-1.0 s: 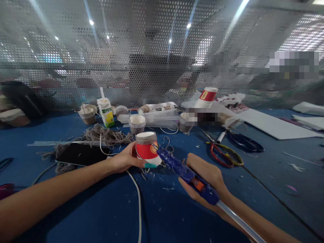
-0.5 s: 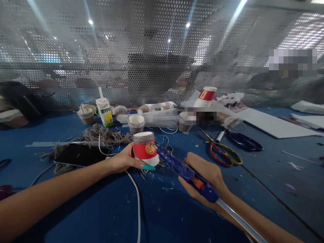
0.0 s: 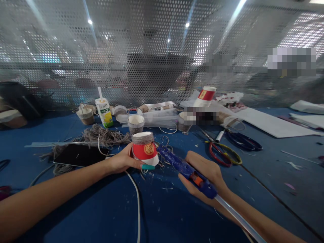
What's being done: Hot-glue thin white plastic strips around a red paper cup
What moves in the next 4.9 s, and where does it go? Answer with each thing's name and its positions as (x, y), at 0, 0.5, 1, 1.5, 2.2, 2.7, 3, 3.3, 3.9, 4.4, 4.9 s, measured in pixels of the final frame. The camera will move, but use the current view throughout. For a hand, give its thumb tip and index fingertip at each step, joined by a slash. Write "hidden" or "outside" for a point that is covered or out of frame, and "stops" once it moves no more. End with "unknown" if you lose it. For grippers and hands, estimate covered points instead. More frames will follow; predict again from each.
blue hot glue gun: (187, 171) (180, 153) (173, 155) (167, 151) stops
left hand: (145, 167)/(152, 148) (149, 162)/(151, 147) (150, 163)/(151, 147) (154, 162)/(147, 142) (153, 161)/(149, 143) (153, 164)/(146, 145) (153, 165)/(146, 143) (154, 167)/(147, 141) (153, 165)/(147, 143) (151, 163)/(148, 140) (152, 166)/(150, 143)
right hand: (182, 169)/(191, 174) (181, 153)/(186, 154) (173, 163)/(177, 146) (176, 183)/(166, 169) (157, 191)/(150, 153) (158, 190)/(147, 156) (160, 186)/(151, 156) (164, 184)/(155, 168) (165, 186)/(153, 157) (177, 166)/(173, 172) unknown

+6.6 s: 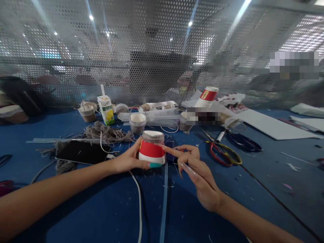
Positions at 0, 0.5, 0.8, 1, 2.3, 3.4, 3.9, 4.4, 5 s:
left hand: (152, 166)/(154, 140) (151, 167)/(154, 145) (150, 165)/(155, 147) (148, 162)/(153, 145) (148, 160)/(154, 144) (150, 160)/(156, 146) (150, 160)/(156, 145) (152, 164)/(155, 146) (147, 153)/(153, 141)
right hand: (184, 165)/(183, 176) (179, 174)/(176, 179) (181, 169)/(181, 179) (184, 165)/(183, 179) (177, 181)/(174, 183) (179, 172)/(176, 180) (200, 153)/(197, 171) (179, 170)/(173, 176) (142, 233)/(134, 223)

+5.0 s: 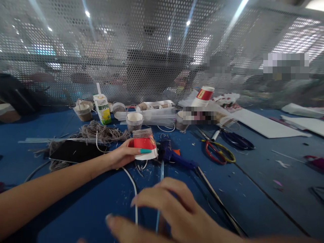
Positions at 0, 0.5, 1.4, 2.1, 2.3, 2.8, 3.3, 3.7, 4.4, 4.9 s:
red and white paper cup partly wrapped in gray yarn: (145, 144) (143, 143) (145, 142) (146, 144) (146, 144) (144, 143) (143, 143) (145, 145) (144, 146) (146, 150)
blue hot glue gun: (170, 155) (170, 155) (173, 149) (177, 171) (178, 173) (182, 151) (170, 149) stops
left hand: (143, 151)/(150, 139) (142, 152)/(148, 141) (145, 149)/(148, 139) (147, 150)/(149, 141) (147, 150)/(149, 141) (149, 152)/(147, 140) (149, 153)/(147, 139) (151, 160)/(149, 142) (147, 157)/(151, 142) (147, 163)/(153, 148)
right hand: (136, 231)/(129, 222) (179, 208)/(170, 208) (185, 156)/(179, 149) (175, 172)/(175, 169) (175, 171)/(177, 170) (178, 157)/(184, 152) (182, 158)/(179, 143) (166, 181)/(157, 164) (183, 152)/(183, 156) (178, 164)/(178, 163)

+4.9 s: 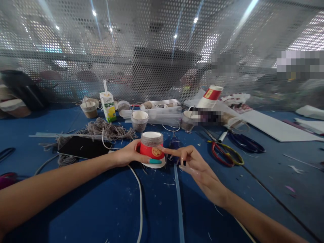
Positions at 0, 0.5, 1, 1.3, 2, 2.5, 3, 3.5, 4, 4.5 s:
left hand: (153, 162)/(158, 147) (152, 160)/(157, 145) (157, 164)/(160, 147) (156, 160)/(158, 146) (159, 164)/(157, 144) (157, 158)/(157, 142) (150, 155)/(157, 144) (151, 163)/(158, 148) (149, 160)/(157, 147) (148, 157)/(158, 144)
right hand: (186, 165)/(185, 163) (198, 143)/(195, 150) (177, 174)/(174, 170) (185, 162)/(181, 166) (173, 179)/(170, 174) (176, 172)/(173, 168) (184, 168)/(179, 168) (175, 177)/(173, 175) (180, 170)/(175, 170) (190, 174)/(183, 173)

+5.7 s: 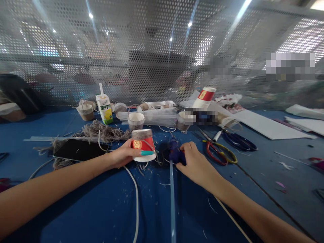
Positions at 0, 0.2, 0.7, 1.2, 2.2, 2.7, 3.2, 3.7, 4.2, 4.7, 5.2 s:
blue hot glue gun: (176, 154) (175, 150) (182, 151) (192, 149) (183, 171) (181, 171) (183, 170) (184, 169) (184, 166) stops
left hand: (143, 154)/(149, 144) (144, 149)/(151, 141) (141, 146)/(148, 139) (144, 154)/(151, 145) (150, 160)/(153, 144) (151, 160)/(153, 144) (150, 161)/(152, 145) (149, 160)/(152, 144) (148, 158)/(151, 144) (146, 158)/(150, 144) (147, 161)/(152, 149)
right hand: (179, 159)/(180, 153) (177, 154)/(180, 151) (175, 154)/(181, 159) (176, 152)/(181, 153) (177, 167)/(182, 173) (175, 168)/(184, 173) (177, 167)/(187, 173) (179, 166)/(188, 173) stops

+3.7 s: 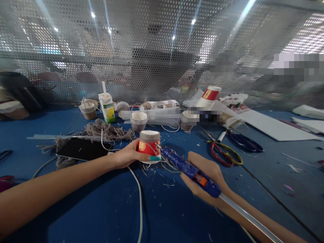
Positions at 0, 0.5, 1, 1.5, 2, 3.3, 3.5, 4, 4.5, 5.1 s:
left hand: (153, 160)/(156, 145) (152, 159)/(155, 145) (150, 159)/(154, 144) (152, 161)/(157, 149) (150, 159)/(156, 146) (149, 158)/(154, 144) (148, 157)/(154, 143) (149, 156)/(155, 144) (147, 157)/(154, 141) (146, 157)/(155, 143)

